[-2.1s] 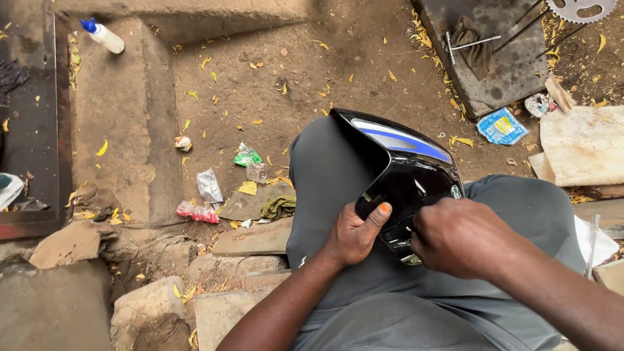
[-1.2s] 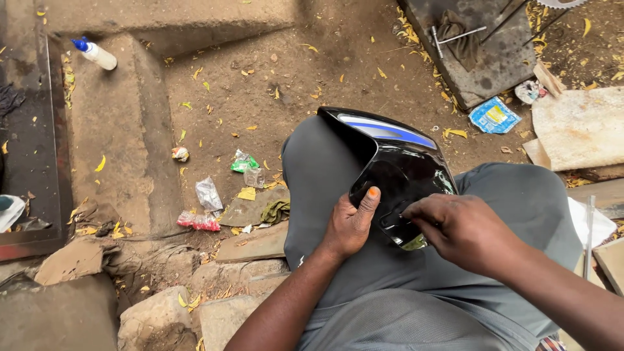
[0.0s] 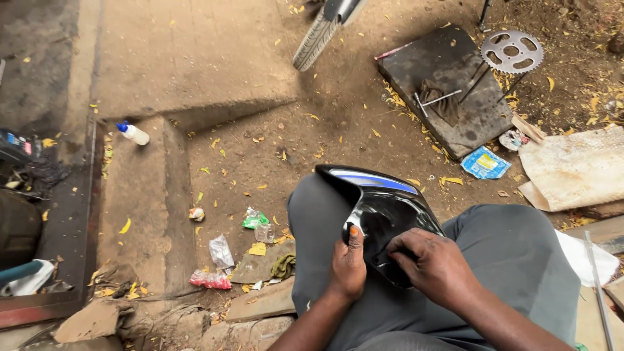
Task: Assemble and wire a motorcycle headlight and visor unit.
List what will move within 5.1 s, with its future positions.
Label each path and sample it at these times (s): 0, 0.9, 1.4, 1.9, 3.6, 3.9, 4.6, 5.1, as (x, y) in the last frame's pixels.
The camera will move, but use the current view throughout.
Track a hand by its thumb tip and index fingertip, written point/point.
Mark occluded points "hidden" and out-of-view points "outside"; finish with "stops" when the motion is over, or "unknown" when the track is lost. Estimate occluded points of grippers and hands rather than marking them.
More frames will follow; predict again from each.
glossy black motorcycle headlight visor with blue stripe: (385, 216) (335, 201) (288, 257) (295, 233) (319, 216) (320, 235) (368, 249) (377, 242)
plastic-wrapped turn indicator with wires: hidden hidden hidden hidden hidden hidden (499, 268) (555, 230)
left hand: (360, 228)/(367, 247) (285, 230)/(324, 192) (339, 261)/(342, 242) (321, 217)/(323, 206) (395, 256)/(396, 246) (398, 298)/(406, 262) (408, 274)/(423, 268) (406, 264)/(429, 267)
right hand: (394, 257)/(394, 250) (404, 273)/(389, 243) (384, 276)/(377, 256) (397, 256)/(407, 232) unknown

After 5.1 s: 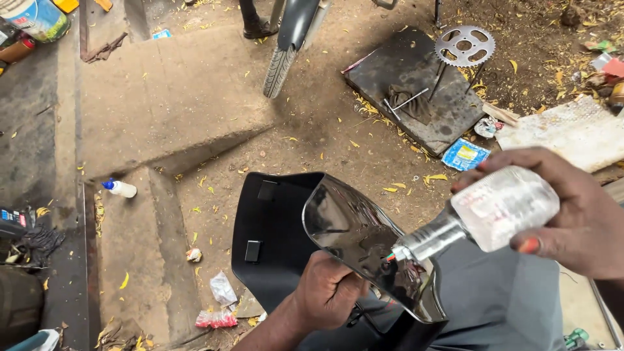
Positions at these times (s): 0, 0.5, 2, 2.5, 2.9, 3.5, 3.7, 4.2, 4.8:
glossy black motorcycle headlight visor with blue stripe: (330, 253) (338, 254) (340, 256) (340, 258) (324, 230) (324, 274) (322, 271) (328, 277) (312, 260)
plastic-wrapped turn indicator with wires: (483, 216) (481, 217) (477, 220) (452, 219) (441, 220) (439, 218) (431, 218) (418, 201) (526, 166)
left hand: (360, 270)/(380, 270) (368, 277)/(387, 270) (378, 282)/(390, 266) (369, 282)/(380, 270) (357, 264)/(365, 246) (359, 301)/(323, 261) (364, 293)/(341, 259) (363, 282)/(340, 251) (348, 284)/(335, 252)
right hand: (514, 243)/(484, 171) (491, 240)/(468, 150) (521, 238)/(468, 177) (486, 241)/(432, 163) (452, 248)/(442, 164) (454, 249)/(430, 168) (441, 253)/(421, 170) (432, 222)/(407, 149) (544, 203)/(515, 109)

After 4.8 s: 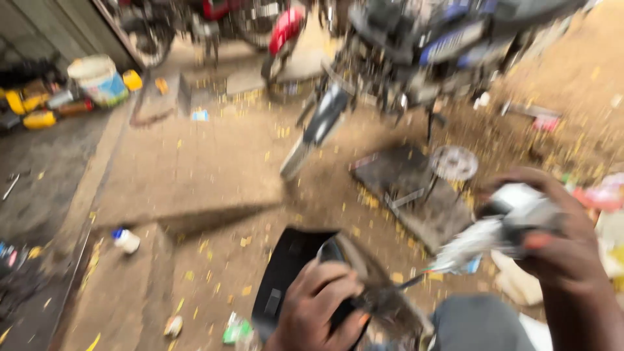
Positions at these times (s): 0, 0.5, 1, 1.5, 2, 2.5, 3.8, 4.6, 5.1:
glossy black motorcycle headlight visor with blue stripe: (336, 291) (344, 290) (318, 309) (336, 290) (333, 284) (330, 292) (306, 306) (323, 301) (327, 302)
plastic-wrapped turn indicator with wires: (497, 229) (531, 231) (443, 280) (432, 273) (417, 280) (424, 279) (422, 280) (420, 284) (420, 288)
left hand: (366, 315)/(356, 286) (382, 301)/(363, 290) (388, 292)/(382, 271) (386, 276)/(373, 269) (371, 274)/(362, 262) (370, 266)/(361, 258) (375, 289)/(359, 271) (364, 283)/(361, 274) (367, 282)/(360, 281)
right hand: (512, 253)/(487, 192) (583, 238)/(545, 220) (485, 290)/(454, 244) (454, 290)/(452, 242) (447, 293)/(450, 247) (455, 298)/(447, 245) (467, 296)/(451, 243) (444, 297)/(449, 250) (443, 303)/(445, 254)

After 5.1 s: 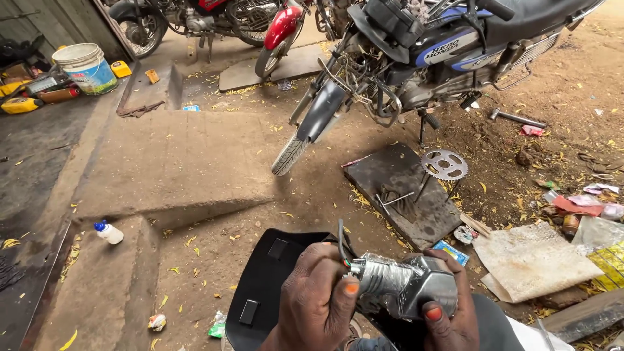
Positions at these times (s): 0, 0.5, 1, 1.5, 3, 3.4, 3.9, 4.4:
glossy black motorcycle headlight visor with blue stripe: (312, 297) (312, 296) (305, 298) (304, 300) (292, 300) stops
left hand: (355, 276)/(347, 277) (346, 280)/(344, 268) (346, 283)/(344, 270) (348, 277)/(343, 279) (349, 279)/(338, 272) (346, 280)/(340, 279) (340, 300)/(332, 301) (350, 284)/(338, 275)

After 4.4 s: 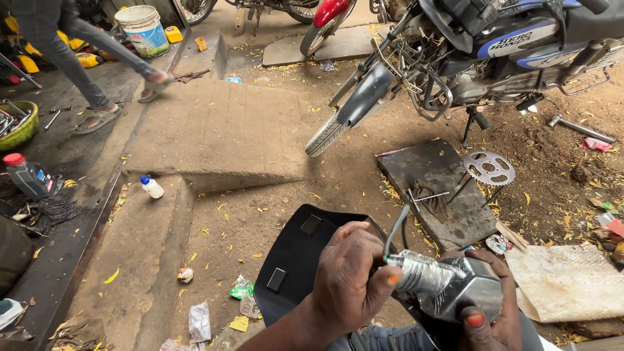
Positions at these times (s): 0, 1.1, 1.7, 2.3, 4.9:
glossy black motorcycle headlight visor with blue stripe: (336, 275) (367, 278) (342, 281) (342, 278) (303, 257)
plastic-wrapped turn indicator with wires: (450, 283) (436, 293) (453, 286) (455, 283) hidden
left hand: (399, 270)/(382, 259) (385, 271)/(367, 277) (395, 281)/(383, 264) (399, 264)/(385, 261) (380, 280)/(370, 278)
right hand: (472, 306)/(476, 251) (466, 321)/(458, 258) (486, 308)/(480, 255) (478, 309)/(482, 254) unknown

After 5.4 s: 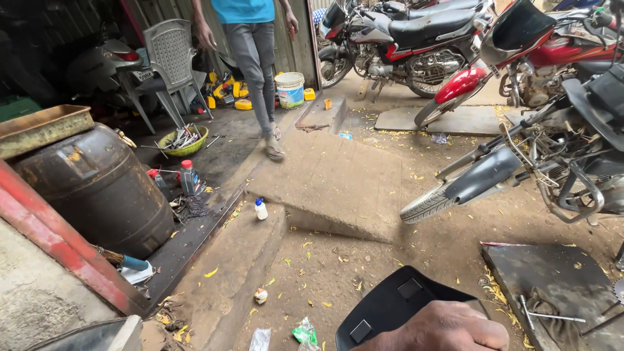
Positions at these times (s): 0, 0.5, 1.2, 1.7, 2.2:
glossy black motorcycle headlight visor with blue stripe: (405, 310) (446, 348) outside outside outside

